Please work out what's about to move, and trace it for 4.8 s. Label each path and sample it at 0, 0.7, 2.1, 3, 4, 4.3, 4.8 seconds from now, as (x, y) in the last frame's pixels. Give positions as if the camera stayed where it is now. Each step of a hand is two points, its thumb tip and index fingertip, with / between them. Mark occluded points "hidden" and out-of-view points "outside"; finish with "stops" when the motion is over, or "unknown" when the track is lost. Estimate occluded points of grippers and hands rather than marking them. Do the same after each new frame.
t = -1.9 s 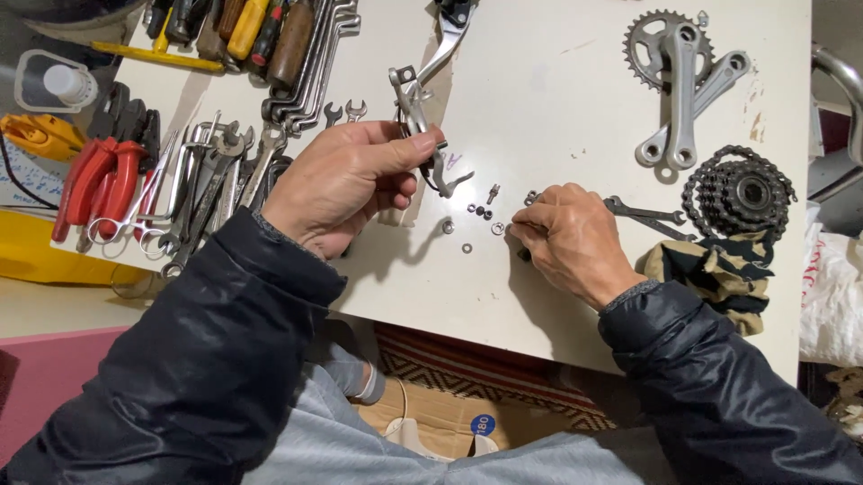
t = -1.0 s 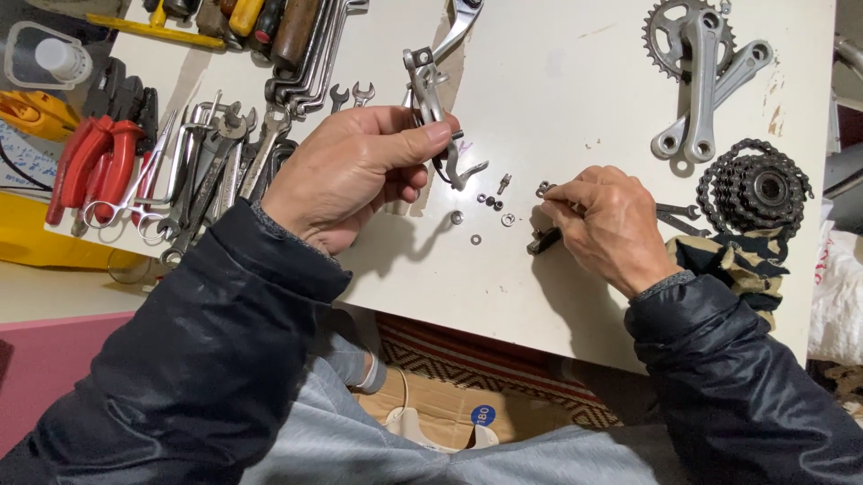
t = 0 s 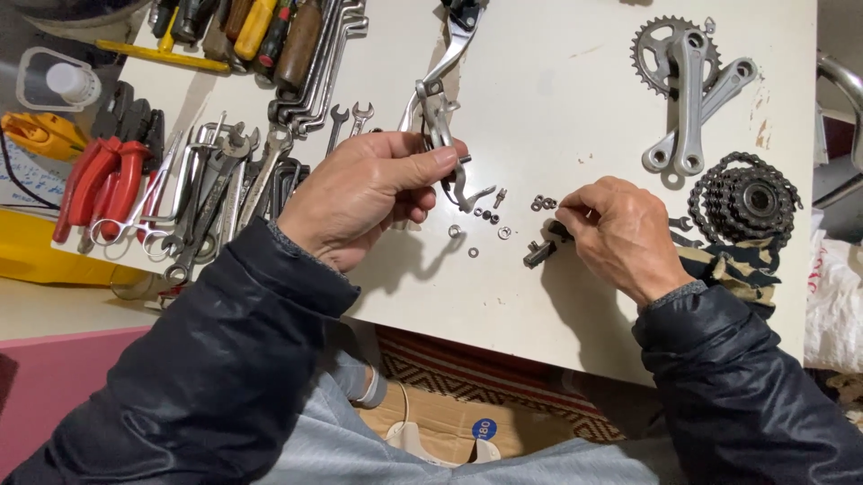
silver brake caliper: (444, 145) (444, 148) (446, 153) (453, 153) (456, 155) (451, 155) (460, 159)
dark brake pad: (556, 230) (556, 230) (556, 230) (556, 230) (556, 230) (556, 230) (575, 231)
small black nut: (494, 220) (494, 220) (497, 222) hidden hidden (512, 223) (512, 223)
left hand: (461, 154)/(452, 162) (461, 157)/(452, 166) (463, 164)/(457, 171) (459, 171)/(460, 172) (460, 174)/(466, 173) (458, 171)/(460, 177) (464, 174)/(467, 178)
right hand: (560, 210)/(567, 214) (558, 211)/(567, 206) (498, 231)/(505, 216) (508, 225)/(508, 221) (502, 206)/(495, 208) (580, 191)/(581, 182) (575, 245)/(579, 220)

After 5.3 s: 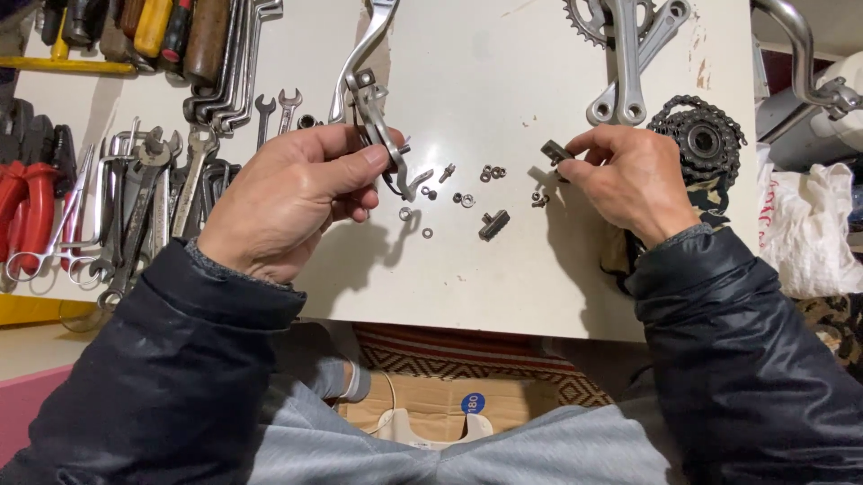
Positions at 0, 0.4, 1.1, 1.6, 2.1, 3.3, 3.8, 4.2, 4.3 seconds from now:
silver brake caliper: (380, 135) (381, 134) (381, 136) (383, 142) (388, 149) (423, 159) (430, 162) (430, 156) (428, 155)
dark brake pad: (556, 152) (515, 189) (512, 192) stops
small flat washer: (426, 233) (426, 233) (426, 233) hidden hidden (442, 179) (442, 184) (444, 177) hidden
left hand: (385, 154)/(394, 152) (386, 154)/(395, 152) (385, 154)/(391, 159) (389, 160)/(400, 162) (397, 166)/(407, 174) (431, 176)/(435, 191) (438, 182)/(446, 192) (440, 174)/(452, 169) (441, 173)/(453, 170)
right hand: (562, 161)/(571, 151) (524, 195)/(527, 179) (441, 232)/(444, 222) (432, 226)/(440, 228) (462, 181)/(460, 179) (452, 184)/(454, 170) (451, 187)/(455, 176) (451, 177)/(453, 174) (449, 177)/(450, 178)

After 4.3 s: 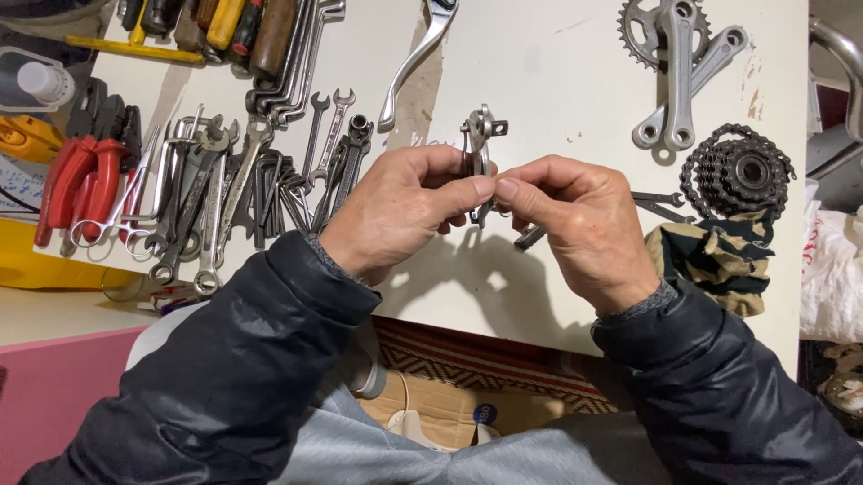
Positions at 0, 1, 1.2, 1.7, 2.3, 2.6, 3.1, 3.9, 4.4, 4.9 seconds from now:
silver brake caliper: (480, 163) (483, 162) (476, 163) (453, 141) (444, 139) (442, 137) (442, 137) (457, 138) stops
dark brake pad: (554, 209) (554, 209) (554, 209) (554, 209) (554, 209) (554, 209) (554, 209) (568, 193) (578, 180) (578, 180)
left hand: (492, 182)/(502, 179) (491, 191)/(498, 181) (499, 185)/(498, 183) (483, 166)/(484, 162) (472, 157)/(472, 152) (471, 155)/(469, 149) (472, 157)/(469, 151) (483, 163)/(485, 154) stops
right hand: (498, 186)/(498, 187) (510, 189)/(505, 178) (505, 193)/(500, 185) (547, 184)/(547, 183) (536, 190)/(555, 185) (545, 193)/(554, 187) (626, 183)/(630, 180) (565, 199)/(569, 186) (591, 211)/(593, 195) (570, 200)/(576, 189)

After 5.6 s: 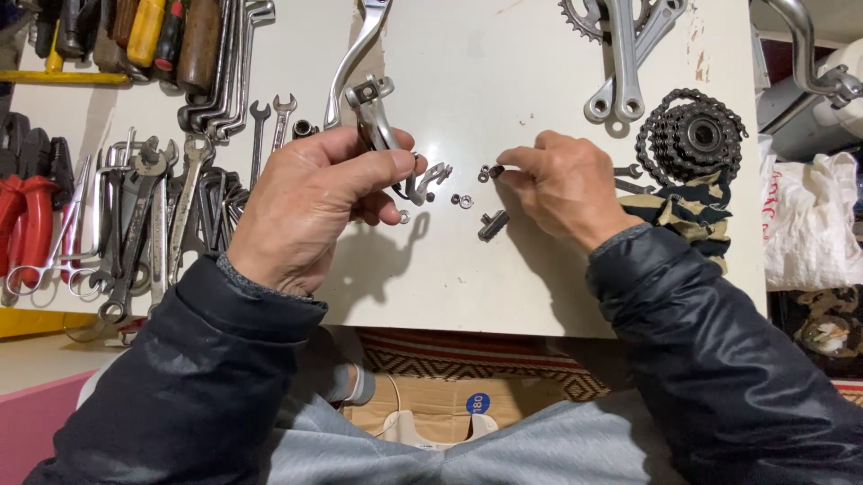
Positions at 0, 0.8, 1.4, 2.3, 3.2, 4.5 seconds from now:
right hand: (504, 172)/(502, 155) (475, 180)/(480, 158) (506, 158)/(499, 150) (457, 202)/(458, 193) (436, 197)/(444, 198) (497, 184)/(496, 178)

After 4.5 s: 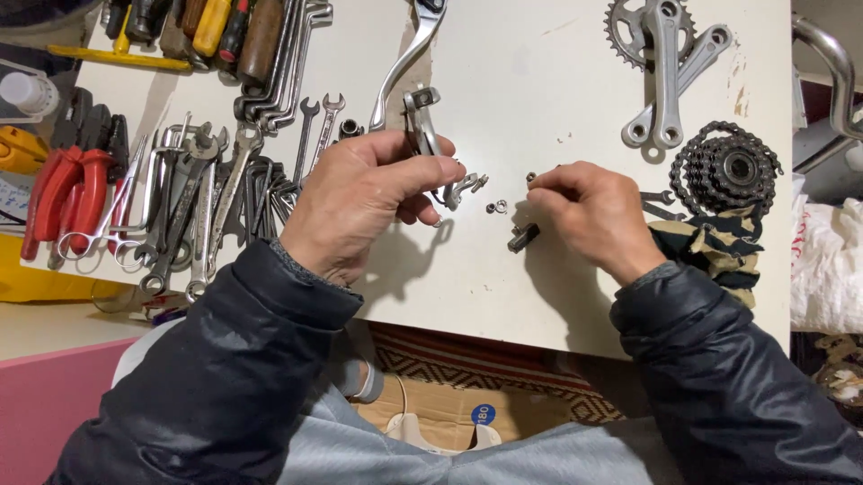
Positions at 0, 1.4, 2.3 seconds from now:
silver brake caliper: (429, 144) (428, 158) (464, 169)
left hand: (460, 165)/(458, 156) (456, 177)/(459, 171) (485, 185)/(493, 182)
right hand: (532, 195)/(532, 189) (468, 198)/(485, 215) (515, 183)/(510, 164)

